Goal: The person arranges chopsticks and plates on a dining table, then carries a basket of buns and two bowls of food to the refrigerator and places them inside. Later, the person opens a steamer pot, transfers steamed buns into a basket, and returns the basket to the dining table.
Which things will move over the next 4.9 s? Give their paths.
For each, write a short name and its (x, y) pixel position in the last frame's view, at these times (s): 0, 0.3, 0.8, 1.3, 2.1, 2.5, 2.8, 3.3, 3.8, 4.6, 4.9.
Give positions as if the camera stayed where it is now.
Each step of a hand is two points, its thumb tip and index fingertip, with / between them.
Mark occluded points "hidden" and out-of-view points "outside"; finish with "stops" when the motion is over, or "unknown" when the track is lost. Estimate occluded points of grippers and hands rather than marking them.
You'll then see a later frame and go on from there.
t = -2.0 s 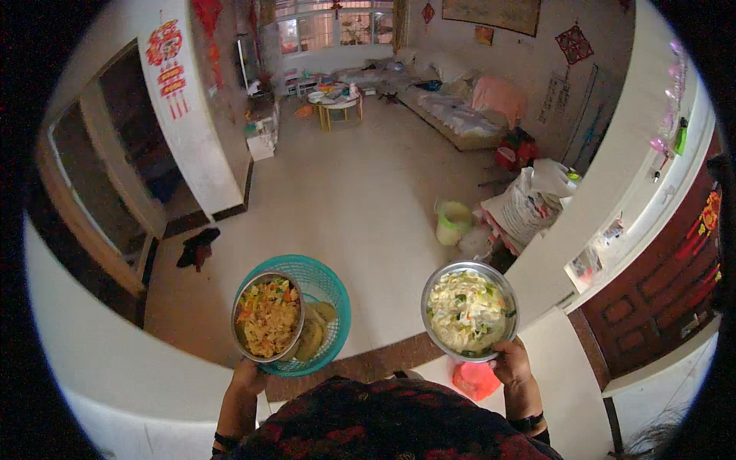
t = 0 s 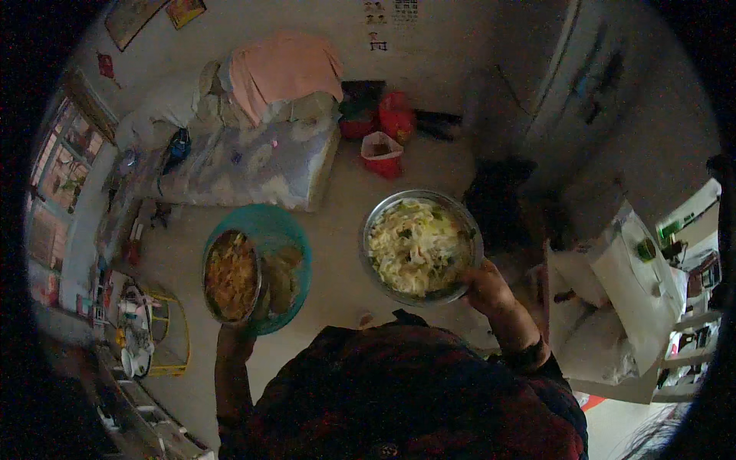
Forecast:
teal plastic basket: (259, 269) (291, 213) (361, 196) (416, 167) hidden hidden hidden hidden hidden hidden hidden
steel bowl of orange stir-fry: (232, 277) (268, 214) (332, 194) (392, 160) hidden hidden hidden hidden hidden hidden hidden
steel bowl of pale noodles and greens: (421, 246) (421, 244) (422, 270) (410, 300) hidden hidden hidden hidden hidden hidden hidden
upper refrigerator door: (598, 80) (598, 80) (598, 80) (598, 80) (598, 80) (664, 230) (661, 211) (654, 207) (665, 268) (651, 417) (689, 376)
handful of steamed buns: (274, 290) (312, 233) (385, 204) (431, 201) hidden hidden hidden hidden hidden hidden hidden
single oval steamed bun: (290, 258) (322, 208) hidden hidden hidden hidden hidden hidden hidden hidden hidden
left hand: (243, 318)/(246, 316) (267, 256)/(272, 254) (318, 234)/(325, 232) (368, 208)/(373, 213) unknown
right hand: (463, 277)/(459, 266) (467, 272)/(461, 260) (469, 305)/(461, 289) (463, 327)/(455, 325) (514, 365)/(496, 347) (585, 286)/(571, 279) (593, 277)/(582, 269) (598, 293)/(587, 282) (589, 351)/(578, 340) outside/(520, 451) (512, 446)/(508, 422)

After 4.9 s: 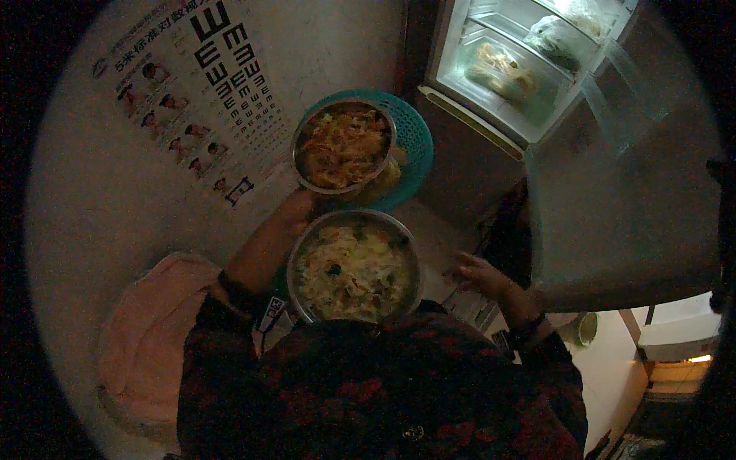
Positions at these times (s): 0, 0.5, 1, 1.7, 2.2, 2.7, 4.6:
steel bowl of pale noodles and greens: hidden (362, 254) (434, 182) (509, 26) (512, 26) (527, 16) (527, 16)
right hand: (462, 271)/(449, 256) (413, 262)/(396, 253) (480, 207)/(466, 201) (518, 44)/(514, 38) (517, 33)/(511, 32) (471, 47)/(462, 47) (559, 18)/outside

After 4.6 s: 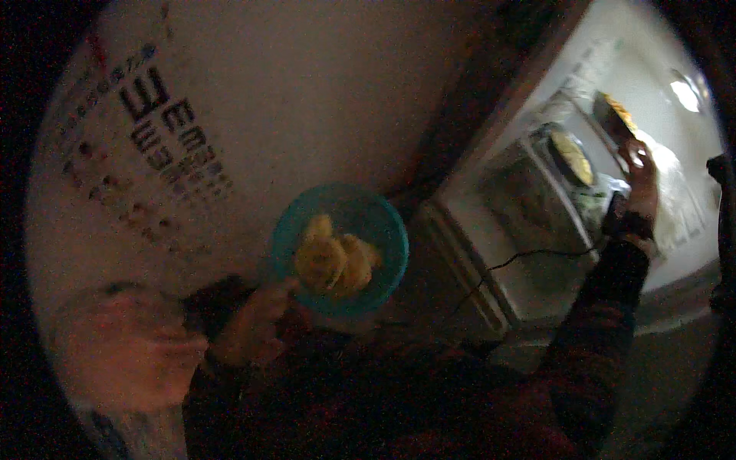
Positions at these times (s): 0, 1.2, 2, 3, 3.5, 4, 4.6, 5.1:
teal plastic basket: hidden (400, 262) (373, 271) (404, 263) (403, 275) (376, 261) (366, 264) (372, 261)
handful of steamed buns: hidden (374, 272) (564, 216) stops
single oval steamed bun: hidden (384, 236) (354, 254) (385, 244) (412, 253) hidden hidden hidden
right hand: (621, 187)/(643, 150) (392, 276)/(402, 255) (586, 220)/(578, 212) (429, 244)/(427, 225) (417, 265)/(411, 250) (542, 203)/(549, 192) (544, 210)/(547, 203) (545, 214)/(547, 210)

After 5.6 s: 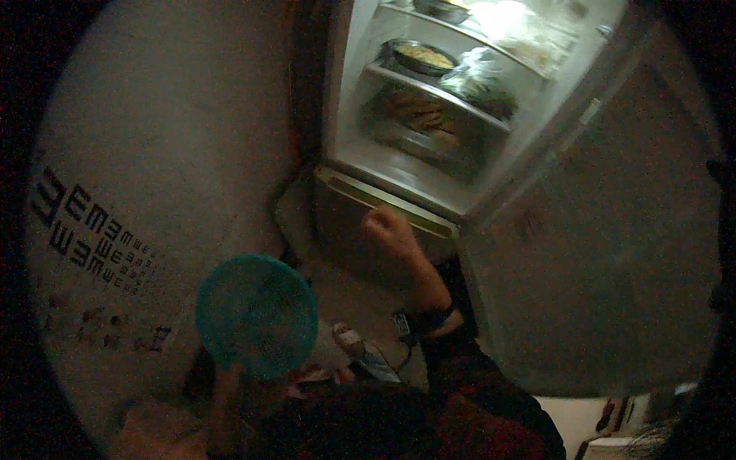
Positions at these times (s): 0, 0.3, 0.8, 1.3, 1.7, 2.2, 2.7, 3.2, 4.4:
teal plastic basket: (256, 317) (255, 343) (241, 336) (236, 336) (227, 343) (233, 332) (281, 311) (425, 302) (608, 345)
upper refrigerator door: (604, 242) (604, 242) (621, 223) (561, 175) (449, 57) (457, 55) (452, 125) (452, 125) hidden
left hand: (246, 362)/(246, 354) (245, 392)/(243, 384) (240, 395)/(235, 387) (242, 393)/(238, 385) (233, 399)/(230, 391) (240, 384)/(237, 378) (267, 367)/(263, 359) (384, 337)/(387, 325) (598, 341)/(597, 337)
right hand: (367, 221)/(369, 224) (406, 364)/(401, 354) (554, 354)/(546, 347) (489, 336)/(496, 318) (426, 255)/(424, 220) (434, 187)/(432, 163) (533, 306)/(534, 293) (570, 424)/(569, 421) outside

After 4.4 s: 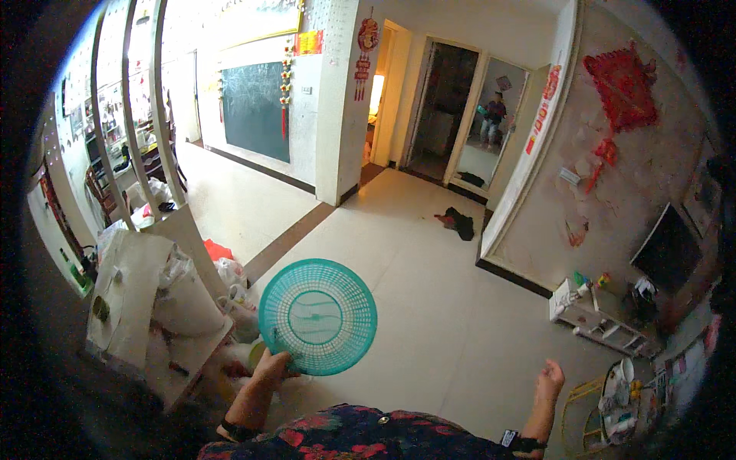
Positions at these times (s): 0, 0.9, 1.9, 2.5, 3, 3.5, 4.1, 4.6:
teal plastic basket: (317, 316) (283, 219) (224, 157) (223, 139) (206, 130) (203, 114) (194, 114) (187, 111)
left hand: (292, 356)/(290, 342) (278, 238)/(271, 235) (223, 167)/(210, 163) (212, 146)/(208, 140) (202, 135)/(196, 135) (197, 120)/(193, 118) (190, 118)/(188, 118) (182, 114)/(182, 114)
right hand: (539, 377)/(547, 361) (404, 206)/(403, 203) (287, 137)/(284, 138) (285, 125)/(286, 127) (238, 115)/(238, 116) (232, 108)/(232, 109) (209, 105)/(207, 106) (205, 102)/(204, 103)

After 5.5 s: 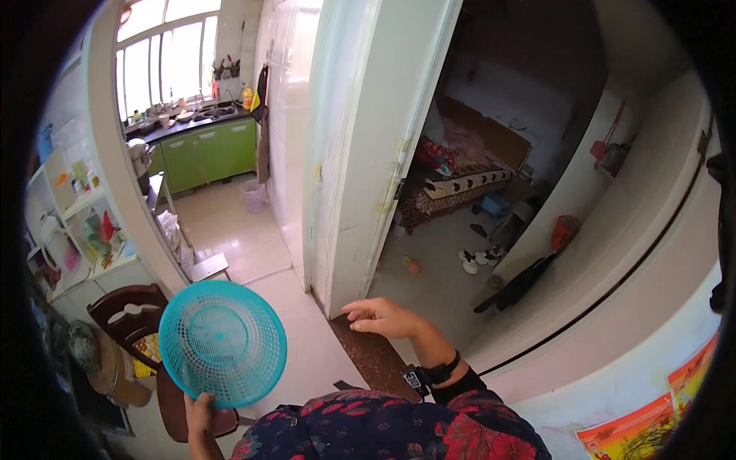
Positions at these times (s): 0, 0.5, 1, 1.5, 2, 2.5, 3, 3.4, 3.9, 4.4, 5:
teal plastic basket: (223, 344) (203, 266) (193, 219) (197, 172) (199, 142) (176, 139) (146, 150) (136, 149) (129, 141) (120, 160) (99, 153)
left hand: (207, 396)/(198, 377) (185, 302)/(183, 294) (179, 242)/(175, 241) (184, 186)/(182, 187) (191, 153)/(187, 154) (173, 148)/(172, 151) (149, 155)/(148, 157) (139, 152)/(139, 155) (129, 142)/(127, 148) (136, 148)/(133, 157) (158, 158)/(164, 169)
right hand: (356, 326)/(346, 310) (298, 228)/(292, 224) (246, 163)/(243, 163) (239, 131)/(237, 132) (228, 116)/(226, 117) (200, 114)/(198, 115) (171, 118)/(168, 120) (155, 121)/(153, 123) (136, 133)/(133, 138) (128, 148)/(125, 157) (111, 151)/(112, 161)

